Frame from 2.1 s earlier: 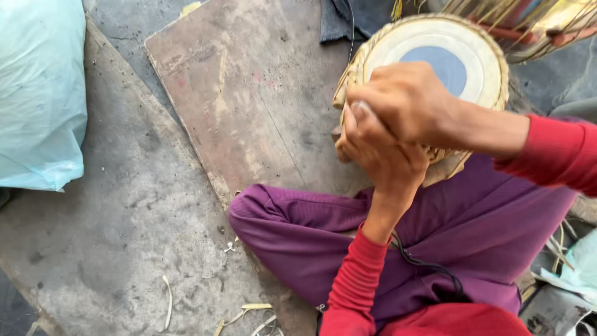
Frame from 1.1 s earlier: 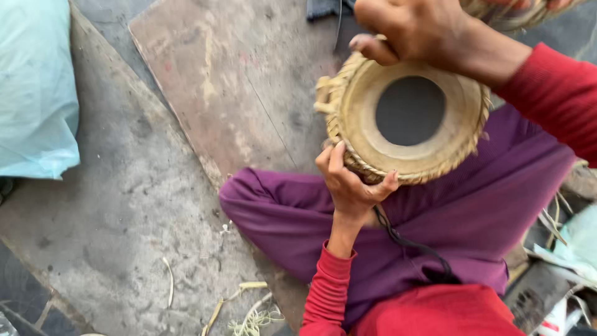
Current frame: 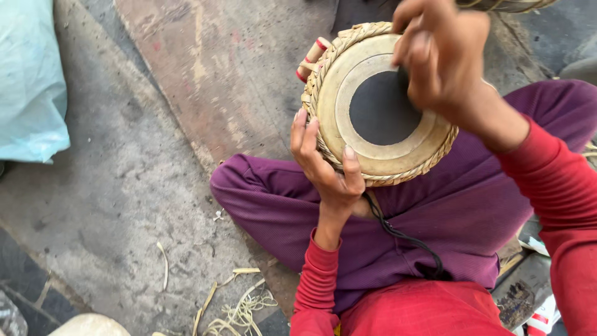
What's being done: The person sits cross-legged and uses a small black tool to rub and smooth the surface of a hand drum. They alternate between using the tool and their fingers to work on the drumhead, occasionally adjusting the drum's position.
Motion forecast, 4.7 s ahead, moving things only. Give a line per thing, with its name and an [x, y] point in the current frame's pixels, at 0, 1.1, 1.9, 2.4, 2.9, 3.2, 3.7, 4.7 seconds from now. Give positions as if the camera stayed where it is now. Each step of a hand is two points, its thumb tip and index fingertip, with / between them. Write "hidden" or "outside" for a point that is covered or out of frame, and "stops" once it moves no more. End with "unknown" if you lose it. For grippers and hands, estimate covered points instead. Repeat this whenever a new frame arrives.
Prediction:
small hand drum with braided rim: [382, 108] [422, 112] [391, 108] [358, 126] [392, 128] [366, 142] [320, 137] [338, 131]
left hand: [353, 145]/[322, 116] [430, 153]/[389, 137] [466, 55]/[467, 55] [411, 66]/[408, 71] [475, 79]/[471, 88] [406, 45]/[400, 54] [346, 82]/[340, 93] [318, 61]/[311, 76]
right hand: [422, 11]/[405, 20] [444, 35]/[432, 41] outside/[436, 25] [448, 47]/[432, 65] [472, 114]/[470, 85] [460, 119]/[446, 92] [395, 121]/[391, 95] [403, 115]/[403, 95]

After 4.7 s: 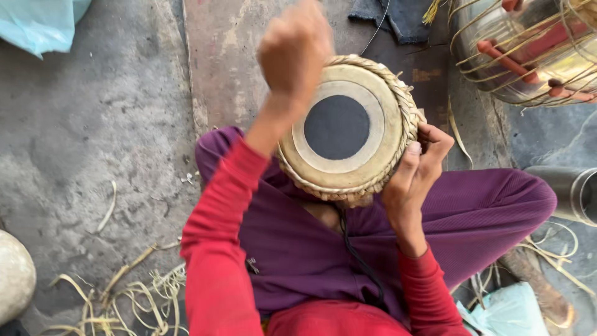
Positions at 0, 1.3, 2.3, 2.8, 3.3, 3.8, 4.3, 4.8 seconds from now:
small hand drum with braided rim: [345, 129] [371, 142] [367, 133] [365, 136] [365, 148] [356, 140] [355, 141] [350, 143]
small black polishing stone: hidden hidden hidden [343, 157] [361, 172] hidden hidden hidden
left hand: [357, 55]/[345, 64] [400, 171]/[384, 176] [368, 142]/[353, 154] [360, 136]/[345, 150] [312, 148]/[299, 131] [342, 114]/[336, 81] [342, 116]/[331, 83] [346, 119]/[329, 84]
right hand: [407, 135]/[413, 120] [445, 159]/[436, 142] [441, 152]/[430, 135] [445, 154]/[439, 138] [351, 156]/[358, 149] [343, 154]/[338, 155] [348, 159]/[349, 152] [381, 127]/[381, 131]

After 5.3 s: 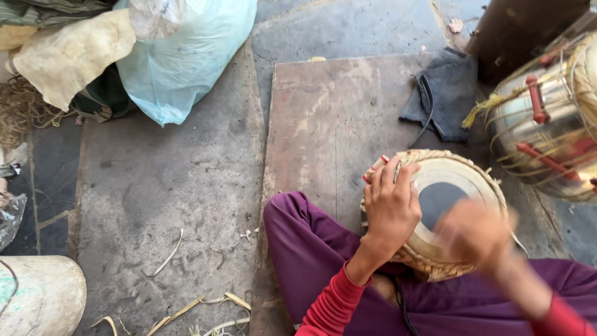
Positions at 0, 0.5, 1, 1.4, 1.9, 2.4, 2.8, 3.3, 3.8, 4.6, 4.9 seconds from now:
small hand drum with braided rim: [437, 211] [434, 210] [445, 208] [448, 206] [467, 224] [474, 222] [467, 225] [466, 221] [446, 222] [457, 224] [457, 224]
small black polishing stone: hidden hidden hidden hidden hidden [515, 253] [522, 250] [530, 246] [536, 244] [524, 236] [523, 236]
left hand: [413, 186]/[415, 166] [412, 195]/[414, 171] [420, 216]/[419, 193] [429, 228]/[424, 211] [484, 267]/[466, 238] [478, 268]/[471, 242] [473, 266]/[464, 244] [452, 259]/[443, 241] [424, 263]/[416, 237] [461, 217]/[485, 198] [474, 209]/[485, 181]
right hand: [444, 229]/[451, 224] [447, 242]/[446, 224] [467, 200]/[468, 189] [467, 202]/[469, 199] [515, 185]/[518, 193] [512, 214]/[516, 216] [532, 199]/[523, 200] [490, 208]/[492, 203] outside/[566, 212] [587, 212]/[543, 208] [584, 211]/[542, 207]

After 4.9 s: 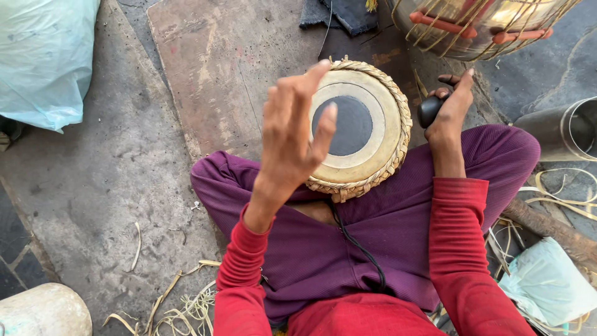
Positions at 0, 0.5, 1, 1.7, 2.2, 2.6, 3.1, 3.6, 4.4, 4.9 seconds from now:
small black polishing stone: [431, 110] [430, 112] [434, 112] [430, 114] [429, 115] [428, 116] [426, 114] [427, 114] [345, 158] hidden
left hand: [328, 112]/[324, 80] [352, 137]/[349, 107] [359, 191]/[300, 149] [356, 188]/[325, 155] [384, 182]/[363, 151] [385, 179]/[365, 145] [352, 180]/[336, 144] [328, 142]/[320, 113] [320, 76]/[328, 61] [332, 75]/[345, 68]
right hand: [477, 64]/[443, 74] [474, 67]/[443, 76] [475, 69]/[445, 77] [466, 70]/[444, 80] [461, 69]/[443, 81] [461, 70]/[442, 80] [455, 70]/[436, 81] [460, 72]/[441, 83] [342, 112]/[345, 119] [305, 85]/[318, 95]

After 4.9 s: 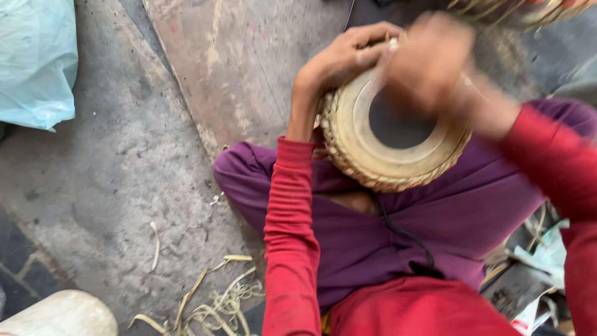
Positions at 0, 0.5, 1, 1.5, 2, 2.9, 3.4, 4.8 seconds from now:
small hand drum with braided rim: [396, 116] [397, 113] [394, 114] [395, 118] [395, 114] [395, 109] [398, 102] [384, 111]
left hand: [391, 50]/[400, 42] [385, 51]/[396, 45] [372, 45]/[389, 47] [372, 41]/[388, 46] [367, 50]/[384, 49] [339, 52]/[357, 50] [319, 125]/[316, 112] [372, 194]/[351, 184]
right hand: [381, 66]/[394, 77] [342, 133]/[357, 134] [338, 115]/[355, 119] [354, 64]/[370, 74] [333, 125]/[353, 128] [332, 130]/[353, 131] [341, 90]/[362, 98] [429, 45]/[438, 37]

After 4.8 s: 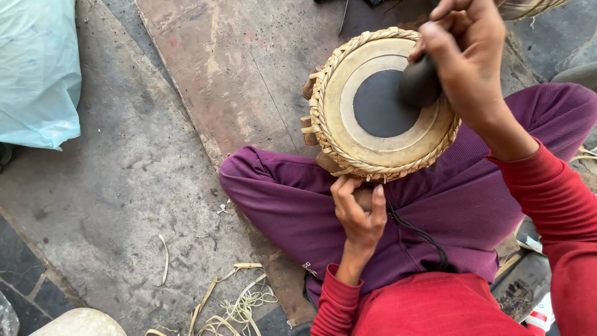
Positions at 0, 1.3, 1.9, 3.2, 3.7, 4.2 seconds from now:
small hand drum with braided rim: [384, 105] [386, 110] [384, 107] [393, 71] [387, 83] [385, 78]
small black polishing stone: [421, 82] [403, 93] [422, 96] hidden hidden hidden
left hand: [379, 188]/[357, 180] [331, 129]/[314, 97] [339, 140]/[313, 115] [347, 112]/[320, 93] [346, 102]/[317, 88] [331, 108]/[310, 94]
right hand: [425, 33]/[434, 24] [390, 102]/[382, 91] [408, 94]/[408, 79] [347, 96]/[347, 70] [350, 102]/[357, 62] [351, 95]/[361, 51]

